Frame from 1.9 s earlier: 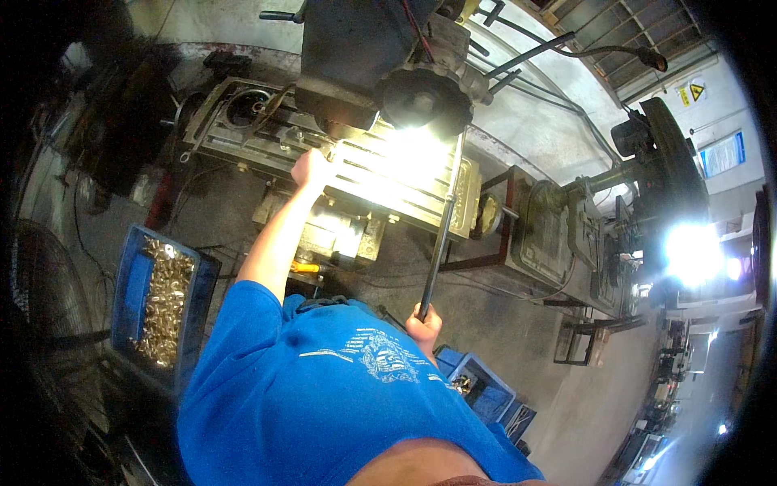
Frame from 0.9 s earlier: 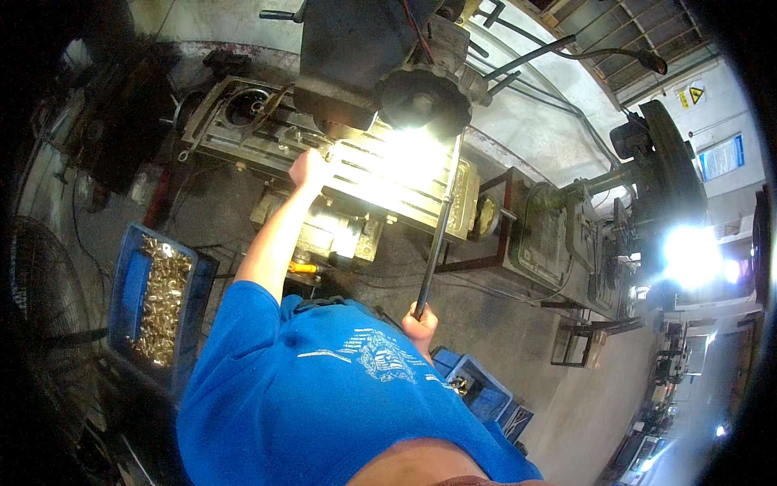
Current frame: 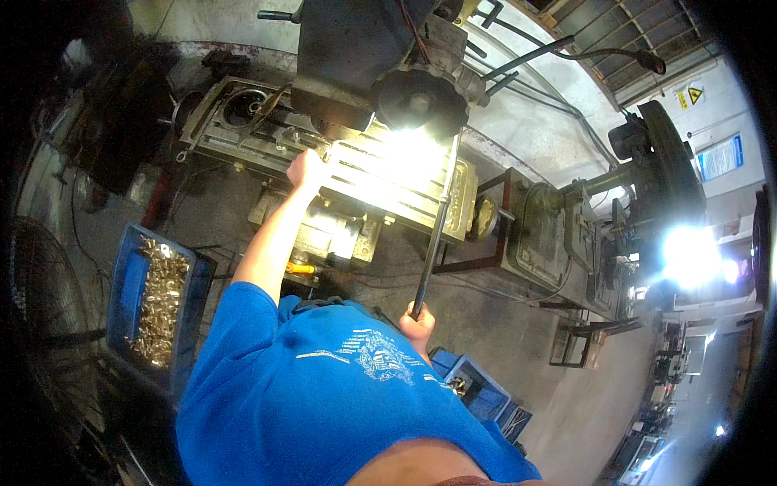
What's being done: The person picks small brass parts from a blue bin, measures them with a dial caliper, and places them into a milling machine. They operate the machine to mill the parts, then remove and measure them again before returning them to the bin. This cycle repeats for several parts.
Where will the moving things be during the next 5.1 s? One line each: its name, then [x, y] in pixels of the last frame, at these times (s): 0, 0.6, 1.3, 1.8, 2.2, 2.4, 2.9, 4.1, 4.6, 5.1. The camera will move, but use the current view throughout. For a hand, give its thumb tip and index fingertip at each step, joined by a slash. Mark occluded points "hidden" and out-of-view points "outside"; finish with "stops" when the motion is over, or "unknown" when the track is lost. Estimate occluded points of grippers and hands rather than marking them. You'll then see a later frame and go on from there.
right hand: [405, 317]/[410, 315] [404, 315]/[410, 314] [404, 315]/[410, 313] [404, 315]/[410, 313] [403, 314]/[410, 312] [403, 313]/[409, 312] [403, 313]/[409, 312] [401, 310]/[408, 310] [402, 306]/[408, 308] [416, 332]/[418, 330]

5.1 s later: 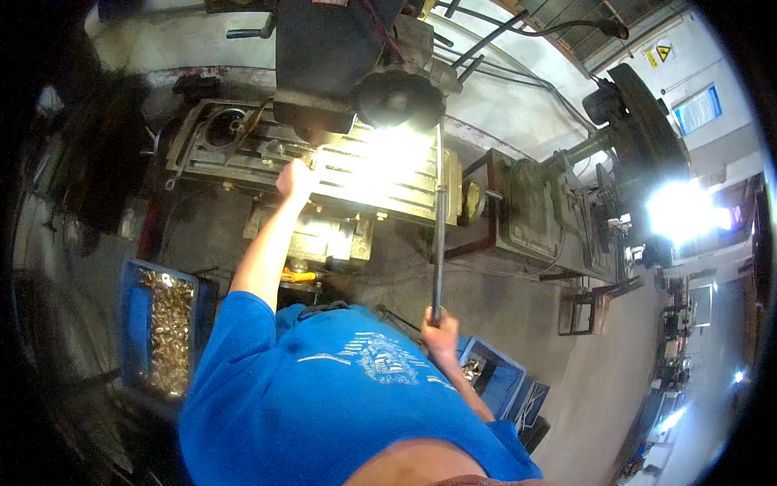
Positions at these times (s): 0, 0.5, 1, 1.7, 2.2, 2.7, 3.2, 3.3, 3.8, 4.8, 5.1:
long metal feed lever with black grip: [441, 219] [576, 163] hidden hidden hidden hidden hidden hidden hidden hidden hidden
small brass part: [311, 160] [316, 163] [362, 217] [353, 260] [389, 304] [396, 315] [350, 308] [340, 298] [322, 290] [334, 272] [333, 272]
steel dial caliper: hidden hidden hidden [467, 430] [442, 424] [463, 356] [376, 272] [373, 268] [367, 280] [369, 263] [368, 266]
left hand: [323, 163]/[302, 173] [324, 164]/[316, 166] [354, 212]/[353, 209] [349, 255]/[349, 263] [386, 297]/[391, 296] [386, 315]/[401, 307] [338, 307]/[356, 300] [328, 301]/[346, 294] [313, 293]/[326, 280] [331, 276]/[338, 264] [330, 274]/[337, 265]
right hand: [423, 320]/[426, 317] [509, 372]/[495, 345] [424, 379]/[432, 353] [480, 415]/[488, 405] [436, 432]/[437, 429] [449, 395]/[455, 366] [369, 323]/[365, 288] [363, 321]/[360, 284] [366, 332]/[352, 293] [383, 309]/[381, 294] [384, 308]/[388, 300]

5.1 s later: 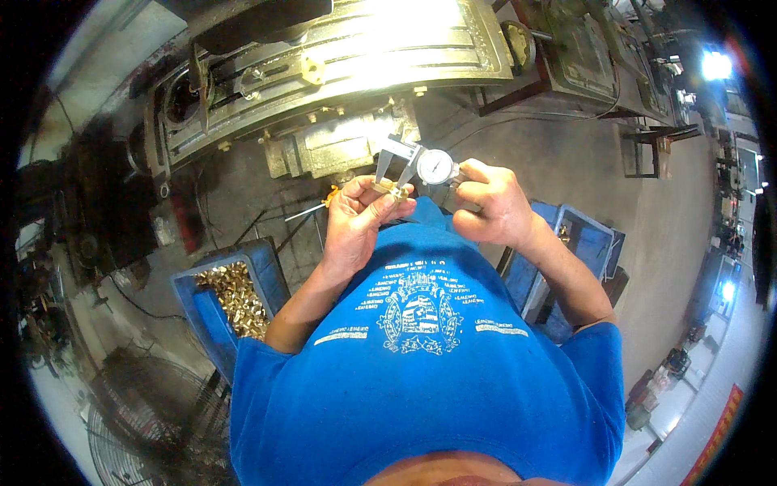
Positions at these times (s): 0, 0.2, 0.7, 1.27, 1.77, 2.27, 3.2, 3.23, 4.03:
small brass part: [392, 191] [392, 191] [388, 191] [393, 192] [392, 188] [393, 187] [451, 225] [457, 228] hidden
steel dial caliper: [432, 166] [431, 167] [427, 166] [431, 167] [429, 165] [428, 164] [482, 214] [486, 217] [542, 301]
left hand: [389, 196]/[393, 179] [389, 197]/[392, 180] [388, 196]/[392, 186] [395, 197]/[397, 188] [393, 192]/[395, 186] [389, 187]/[395, 185] [447, 222]/[451, 221] [452, 224]/[456, 223] [542, 270]/[541, 262]
right hand: [469, 214]/[471, 203] [468, 212]/[461, 198] [464, 209]/[461, 200] [466, 209]/[460, 198] [463, 205]/[451, 193] [461, 205]/[455, 197] [496, 264]/[499, 259] [500, 266]/[502, 261] [539, 315]/[541, 315]

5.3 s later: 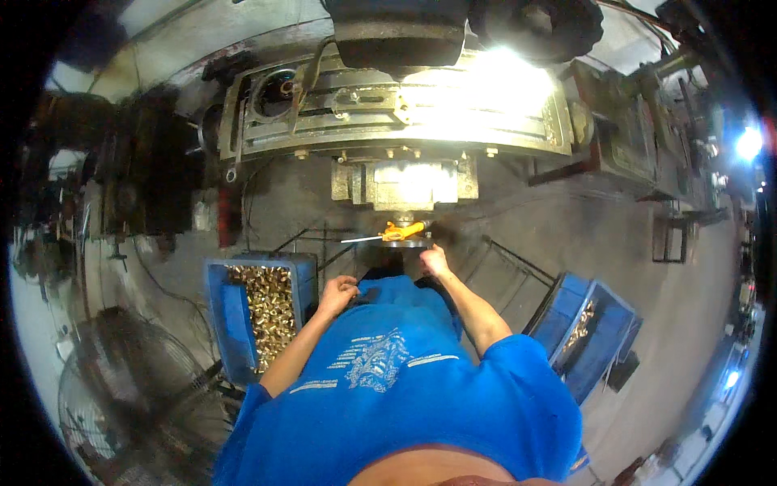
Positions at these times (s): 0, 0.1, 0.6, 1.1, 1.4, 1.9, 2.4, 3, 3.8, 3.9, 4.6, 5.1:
yellow-handled screwdriver: [391, 234] [391, 234] [391, 234] [391, 234] [391, 234] [383, 233] [385, 215] [457, 164] [445, 164] [448, 231] [387, 221] [396, 234]
left hand: [355, 287]/[354, 279] [352, 289]/[352, 281] [356, 251]/[356, 244] [365, 247]/[365, 243] [372, 268]/[369, 260] [372, 234]/[375, 234] [392, 210]/[396, 209] [417, 196]/[424, 192] [381, 198]/[389, 198] [366, 201]/[378, 197] [281, 303]/[272, 297] [288, 298]/[281, 297]
right hand: [420, 256]/[420, 251] [407, 261]/[409, 263] [414, 270]/[415, 259] [446, 276]/[444, 266] [464, 271]/[457, 257] [409, 248]/[392, 222] [400, 236]/[387, 201] [494, 192]/[496, 178] [482, 177]/[479, 165] [493, 232]/[491, 223] [415, 224]/[408, 217] [449, 230]/[441, 218]

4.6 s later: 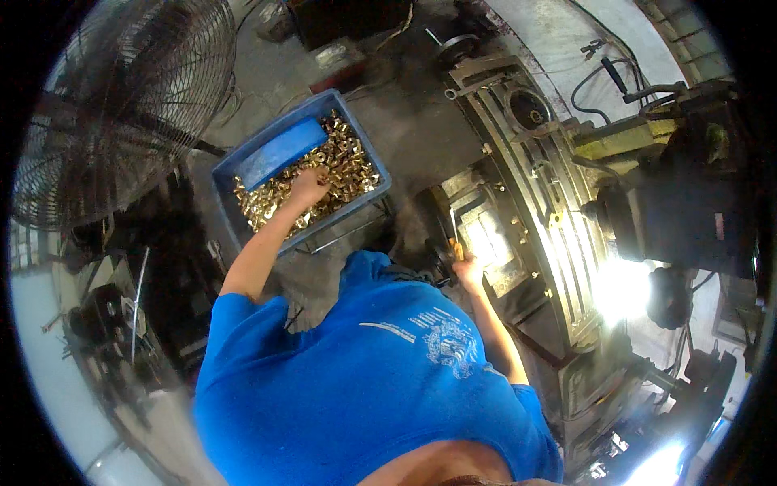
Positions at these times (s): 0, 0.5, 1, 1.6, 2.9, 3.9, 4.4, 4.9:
long metal feed lever with black grip: [695, 389] [695, 389] [695, 389] [695, 389] hidden [570, 326] [633, 406] [647, 418]
yellow-handled screwdriver: [456, 243] [464, 263] stops
small brass part: hidden hidden [436, 212] [500, 267] [498, 250] [499, 242] [544, 213] [555, 205]
left hand: [328, 185]/[326, 173] [331, 188]/[326, 180] [441, 200]/[435, 194] [508, 271]/[504, 267] [497, 255]/[495, 251] [497, 245]/[495, 241] [540, 224]/[538, 220] [555, 217]/[550, 213]
right hand: [456, 263]/[457, 254] [471, 293]/[473, 282] [481, 275]/[476, 252] [497, 300]/[495, 272] unknown

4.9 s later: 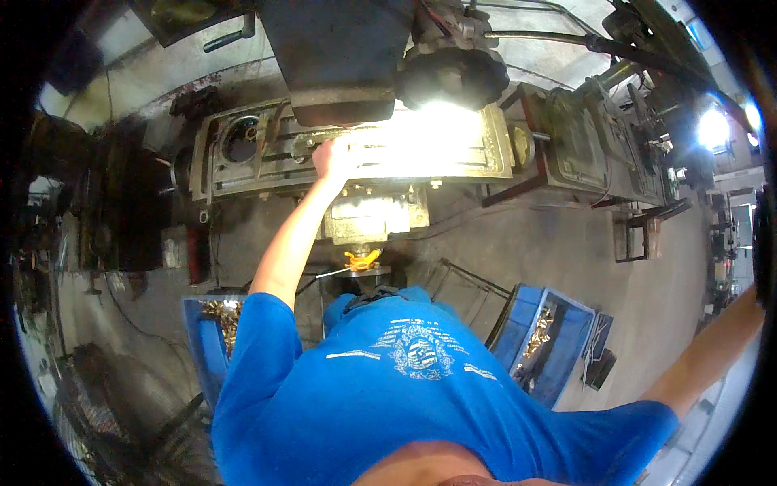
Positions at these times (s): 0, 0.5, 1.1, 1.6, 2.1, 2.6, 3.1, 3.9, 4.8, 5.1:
long metal feed lever with black grip: [633, 170] [662, 152] [538, 196] [529, 195] [528, 193] [513, 189] [505, 186] [497, 183] [492, 179] [490, 179]
left hand: [359, 145]/[354, 148] [359, 152]/[347, 158] [362, 144]/[348, 160] [361, 148]/[347, 162] [360, 144]/[346, 162] stops

